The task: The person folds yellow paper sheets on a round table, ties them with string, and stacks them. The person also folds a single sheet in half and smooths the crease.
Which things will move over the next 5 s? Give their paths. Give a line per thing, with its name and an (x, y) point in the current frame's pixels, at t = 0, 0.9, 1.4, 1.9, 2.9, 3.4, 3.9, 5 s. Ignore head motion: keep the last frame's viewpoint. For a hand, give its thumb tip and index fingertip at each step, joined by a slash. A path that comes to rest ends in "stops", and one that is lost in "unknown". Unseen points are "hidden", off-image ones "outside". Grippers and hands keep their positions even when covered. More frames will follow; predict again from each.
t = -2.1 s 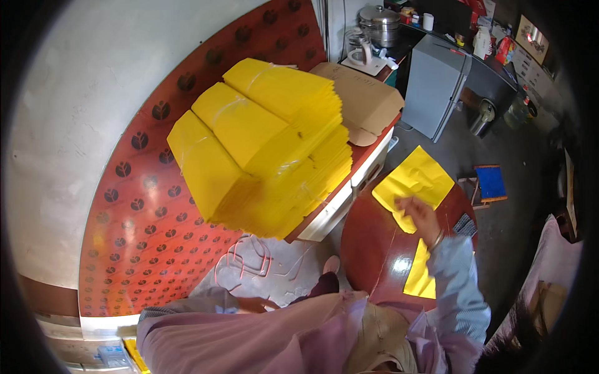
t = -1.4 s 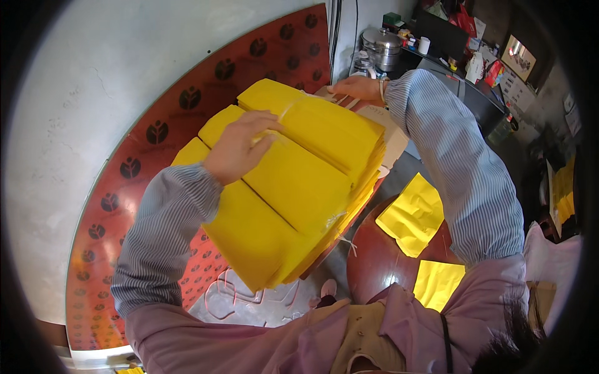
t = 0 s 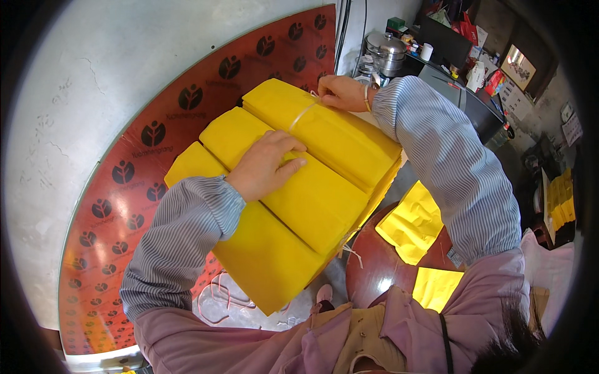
bundle of folded yellow paper: (320, 129) (426, 115) (458, 251) (421, 276) (402, 293) (400, 295) (382, 296) (382, 295)
white tying string: (305, 108) (434, 90) (479, 241) (435, 284) hidden hidden (391, 298) (400, 290)
left hand: (299, 162)/(298, 149) (385, 133)/(367, 108) (458, 230)/(448, 225) (422, 283)/(418, 264) (405, 280)/(411, 276) (397, 290)/(403, 280) (382, 295)/(376, 292) (387, 280)/(395, 271)
right hand: (322, 101)/(323, 96) (448, 75)/(444, 77) (482, 238)/(476, 226) (428, 288)/(436, 275) (409, 298)/(420, 284) (405, 298)/(415, 287) (391, 287)/(388, 288) (380, 313)/(399, 306)

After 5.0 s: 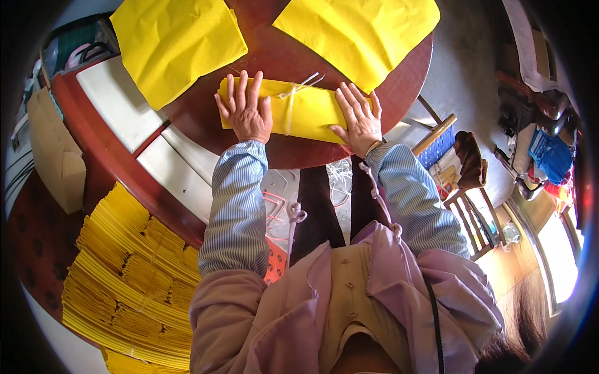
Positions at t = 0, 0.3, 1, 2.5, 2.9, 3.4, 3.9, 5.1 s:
white tying string: (294, 92) (294, 92) (294, 92) (294, 92) (295, 92) (286, 81) (279, 153) (279, 80)
left hand: (270, 95)/(260, 73) (264, 95)/(253, 70) (219, 107)/(209, 87) (241, 98)/(239, 91) (293, 101)/(280, 91) (298, 100)/(294, 97) (295, 196)/(289, 187) (304, 131)/(298, 132)
right hand: (328, 128)/(337, 91) (335, 126)/(345, 89) (328, 179)/(325, 149) (326, 118)/(318, 108) (310, 83)/(308, 80) (320, 60)/(309, 58) (322, 79)/(317, 72) (317, 90)/(317, 83)

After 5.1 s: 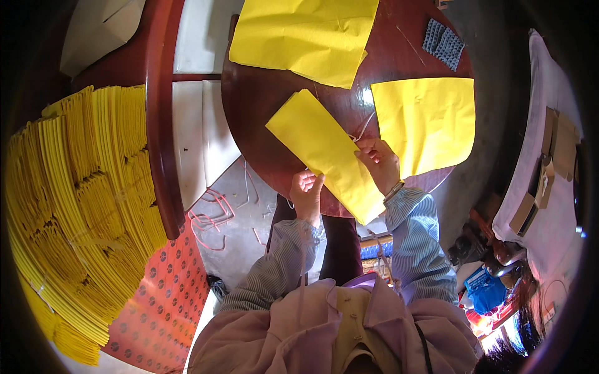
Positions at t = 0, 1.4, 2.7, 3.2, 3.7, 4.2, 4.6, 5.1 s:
folded yellow paper sheet: hidden (303, 174) (327, 212) (383, 140) (351, 141) (353, 141) (389, 143) (335, 152)
folded yellow paper sheet: hidden (332, 156) (332, 156) (332, 156) (332, 156) (317, 166) (284, 207) (279, 221)
left hand: (322, 175)/(314, 172) (314, 186)/(305, 170) (313, 228)/(314, 208) (316, 160)/(296, 158) (314, 159)/(300, 160) (325, 163)/(316, 167) (292, 226)/(290, 216) (283, 228)/(284, 212)
right hand: (357, 153)/(360, 148) (332, 206)/(334, 197) (357, 238)/(355, 221) (402, 166)/(393, 140) (364, 153)/(354, 134) (367, 152)/(359, 136) (402, 173)/(391, 151) (346, 167)/(340, 149)

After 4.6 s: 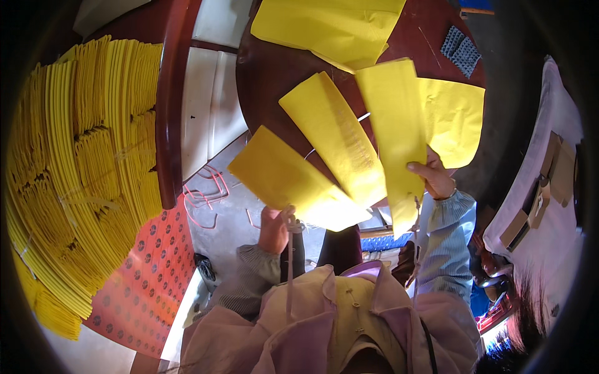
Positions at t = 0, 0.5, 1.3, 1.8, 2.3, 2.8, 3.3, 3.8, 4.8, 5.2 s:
folded yellow paper sheet: (398, 136) (343, 138) hidden hidden hidden hidden hidden hidden hidden hidden
folded yellow paper sheet: (292, 182) (285, 196) (334, 139) (352, 141) (360, 145) (364, 142) (367, 140) (359, 132) hidden hidden
left hand: (292, 206)/(291, 196) (283, 208)/(285, 192) (323, 141)/(321, 126) (323, 144)/(316, 127) (320, 146)/(310, 133) (308, 142)/(296, 136) (314, 145)/(297, 137) (314, 135)/(302, 124) (281, 107)/(276, 99) (282, 101)/(271, 87)
right hand: (408, 166)/(399, 144) (353, 154)/(348, 136) (351, 151)/(345, 138) (364, 168)/(369, 157) (360, 162)/(372, 155) (357, 150)/(365, 145) (358, 147)/(361, 140) (332, 129)/(342, 103) (328, 101)/(332, 99) (351, 107)/(357, 98)

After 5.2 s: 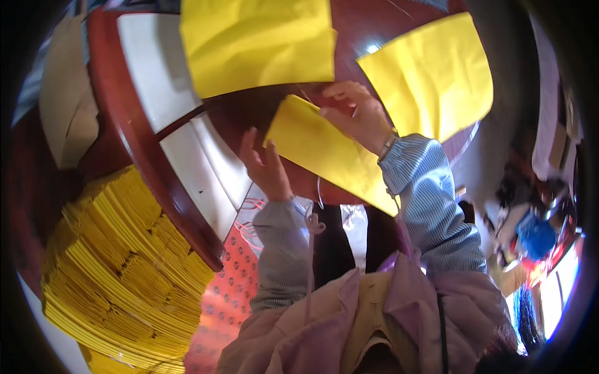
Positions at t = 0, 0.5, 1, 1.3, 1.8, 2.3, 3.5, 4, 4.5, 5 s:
bundle of folded yellow paper: (329, 152) (343, 156) (342, 154) (351, 159) (344, 150) (342, 153) (339, 147) (345, 148) (344, 160) (344, 160)
white tying string: (319, 190) (319, 190) (319, 190) (319, 190) (319, 190) (319, 190) (321, 185) (353, 127) (351, 122) (357, 124)
left hand: (268, 140)/(252, 130) (279, 106)/(263, 102) (273, 108)/(268, 102) (305, 133)/(299, 106) (334, 139)/(327, 105) (335, 139)/(331, 105) (314, 194)/(312, 195) (333, 150)/(341, 143) (348, 147)/(352, 141) (344, 142)/(340, 136)
right hand: (335, 114)/(338, 99) (417, 197)/(405, 179) (412, 188)/(405, 173) (368, 202)/(393, 174) (356, 174)/(379, 144) (340, 182)/(349, 149) (337, 168)/(339, 139) (337, 170)/(341, 140) (370, 133)/(363, 118) (362, 88)/(362, 87)

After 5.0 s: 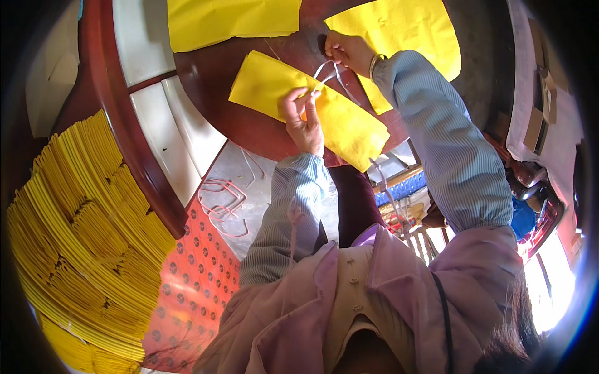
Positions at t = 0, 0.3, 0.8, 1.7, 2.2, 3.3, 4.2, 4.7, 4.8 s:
white tying string: (323, 79) (325, 85) (327, 89) (330, 87) (326, 84) (314, 83) (314, 89) stops
right hand: (329, 51)/(330, 50) (326, 65)/(330, 58) (333, 63)/(326, 54) (328, 68)/(325, 61) (320, 71)/(324, 67) (317, 84)/(318, 83) (326, 84)/(333, 82) (325, 90)/(335, 90) (325, 90)/(335, 90)

